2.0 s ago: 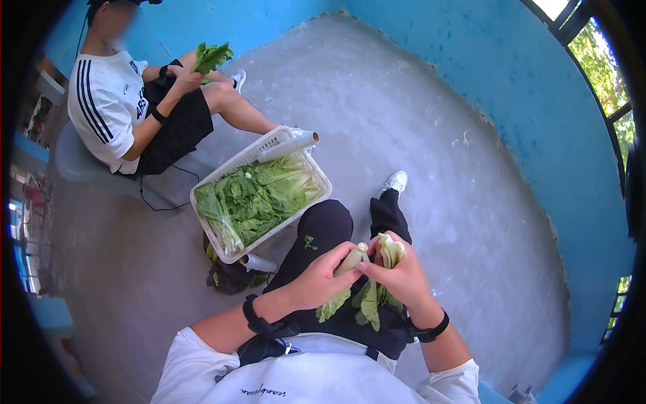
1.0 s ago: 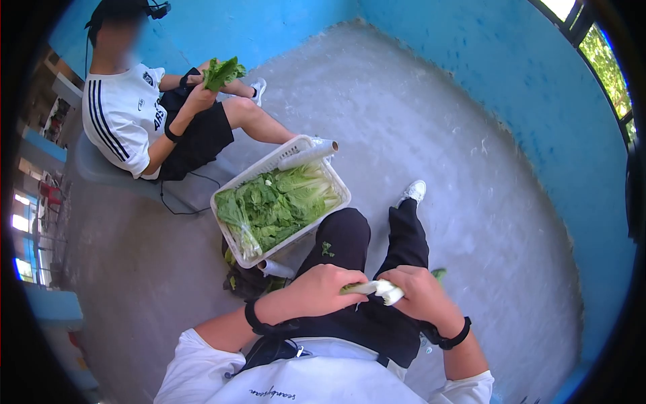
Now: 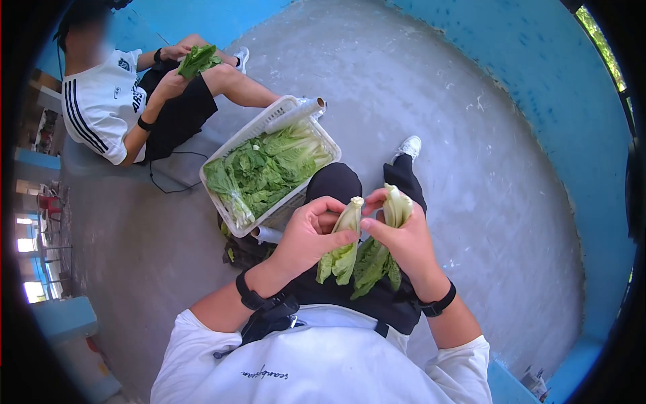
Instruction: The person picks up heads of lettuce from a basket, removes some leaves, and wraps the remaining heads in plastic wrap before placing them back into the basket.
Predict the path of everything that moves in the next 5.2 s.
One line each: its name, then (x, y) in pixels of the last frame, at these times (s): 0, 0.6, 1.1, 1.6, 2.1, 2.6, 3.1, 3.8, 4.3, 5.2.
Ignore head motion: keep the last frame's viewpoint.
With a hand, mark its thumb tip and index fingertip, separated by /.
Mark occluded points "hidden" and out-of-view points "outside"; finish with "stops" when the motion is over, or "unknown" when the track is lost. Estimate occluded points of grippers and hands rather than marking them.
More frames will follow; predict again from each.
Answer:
small lettuce head: (342, 242) (344, 239) (337, 245) (322, 250) (338, 255) (345, 265) (334, 260) (331, 262) (298, 252) (331, 259)
bunch of lettuce leaves: (385, 242) (392, 244) (387, 260) (396, 261) (381, 265) (378, 267) (367, 262) (369, 264) (401, 265) (365, 275)
left hand: (353, 235)/(350, 215) (355, 245)/(353, 227) (344, 250)/(347, 238) (328, 235)/(346, 228) (343, 242)/(354, 233) (347, 250)/(353, 242) (340, 263)/(344, 246) (337, 270)/(336, 256) (306, 239)/(316, 243) (332, 258)/(334, 245)
right hand: (359, 220)/(367, 207) (370, 236)/(370, 226) (370, 255)/(371, 246) (383, 242)/(385, 237) (372, 236)/(380, 236) (356, 249)/(371, 239) (345, 253)/(362, 244) (354, 265)/(355, 251) (398, 252)/(397, 236) (358, 245)/(361, 237)

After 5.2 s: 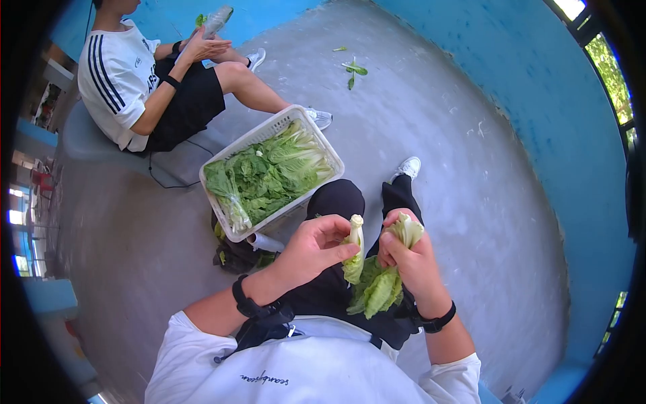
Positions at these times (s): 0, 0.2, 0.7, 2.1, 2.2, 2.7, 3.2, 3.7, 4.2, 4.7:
small lettuce head: (353, 250) (355, 263) (364, 265) (366, 256) (363, 259) (368, 254) (362, 261) (342, 299) (222, 249) (220, 243)
bunch of lettuce leaves: (389, 268) (388, 267) (398, 269) (399, 275) (398, 277) (397, 277) (397, 281) (378, 286) (365, 280) (364, 280)
left hand: (356, 248)/(357, 236) (362, 260)/(361, 247) (361, 263)/(362, 252) (362, 258)/(365, 248) (360, 260)/(363, 250) (360, 258)/(363, 250) (354, 264)/(352, 258) (349, 294)/(354, 288) (218, 241)/(224, 241) (215, 229)/(222, 229)
right hand: (382, 236)/(385, 228) (367, 248)/(381, 234) (376, 258)/(381, 245) (372, 259)/(379, 245) (374, 261)/(380, 250) (381, 260)/(376, 247) (368, 266)/(371, 258) (357, 276)/(359, 264) (349, 266)/(344, 252) (353, 269)/(347, 250)

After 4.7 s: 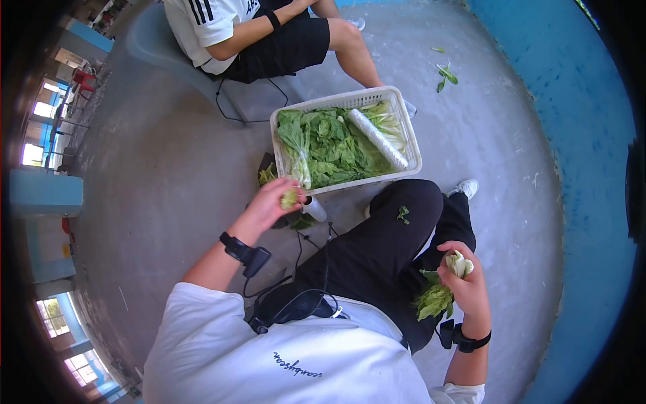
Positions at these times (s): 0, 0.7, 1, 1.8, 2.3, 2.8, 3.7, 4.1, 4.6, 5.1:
bunch of lettuce leaves: (444, 286) (459, 284) (463, 279) (463, 277) (464, 288) (451, 301) (459, 300) (482, 292) (481, 273) (469, 276)
left hand: (290, 182)/(297, 184) (460, 266)/(456, 256) (471, 265)/(470, 239) (454, 298)/(473, 241) (455, 303)/(469, 274) (452, 308)/(468, 285) (475, 306)/(486, 292) (495, 294)/(501, 276) (495, 273)/(503, 261) (488, 283)/(495, 272)
right hand: (437, 272)/(441, 252) (462, 262)/(467, 254) (469, 262)/(480, 253) (474, 260)/(483, 243) (473, 278)/(473, 277) (457, 298)/(459, 281) (518, 293)/(524, 267) (500, 313)/(523, 256) (457, 295)/(512, 245) (451, 297)/(463, 277)

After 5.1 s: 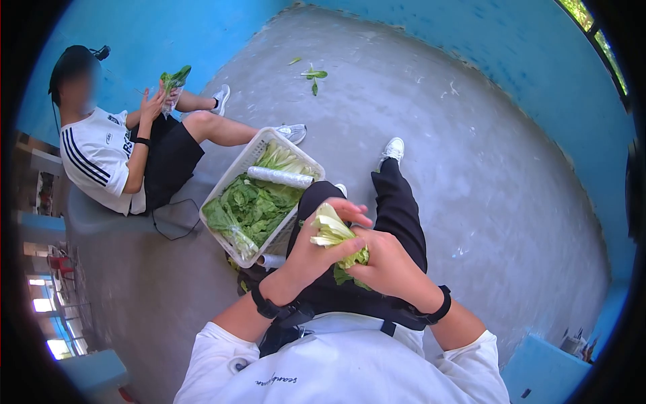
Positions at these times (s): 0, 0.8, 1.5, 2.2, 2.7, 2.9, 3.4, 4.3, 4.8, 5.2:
bunch of lettuce leaves: (341, 242) (338, 260) (355, 254) (377, 182) (385, 174) (385, 173) (383, 174) (386, 171) (388, 183) (402, 213)
roll of plastic wrap: (281, 177) (281, 177) (281, 177) (281, 177) (273, 175) (268, 164) (259, 175) stops
large lettuce head: hidden hidden hidden hidden hidden hidden (284, 184) (287, 181) (261, 185) (234, 195)
left hand: (360, 237)/(365, 221) (350, 269)/(363, 242) (344, 265)/(353, 208) (280, 182)/(280, 164) (275, 179)/(276, 166) (271, 166)/(265, 154) (284, 175)/(281, 162) (298, 176)/(293, 167) (264, 176)/(257, 166) (221, 176)/(225, 165)
right hand: (346, 270)/(347, 245) (338, 274)/(328, 253) (347, 263)/(341, 252) (375, 188)/(380, 178) (383, 180)/(389, 170) (383, 180)/(388, 169) (381, 181)/(385, 169) (384, 179)/(388, 167) (384, 183)/(393, 175) (396, 208)/(403, 201)

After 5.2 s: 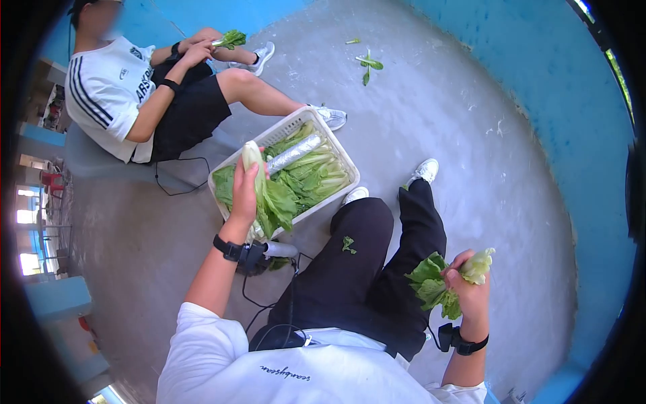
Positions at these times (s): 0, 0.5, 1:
bunch of lettuce leaves: (450, 280) (438, 320) (436, 327)
large lettuce head: (264, 192) (371, 318) (386, 318)
left hand: (254, 165)/(261, 150) (394, 309)/(395, 284) (404, 324)/(406, 302)
right hand: (446, 273)/(455, 267) (424, 301)/(424, 285) (413, 318)/(416, 306)

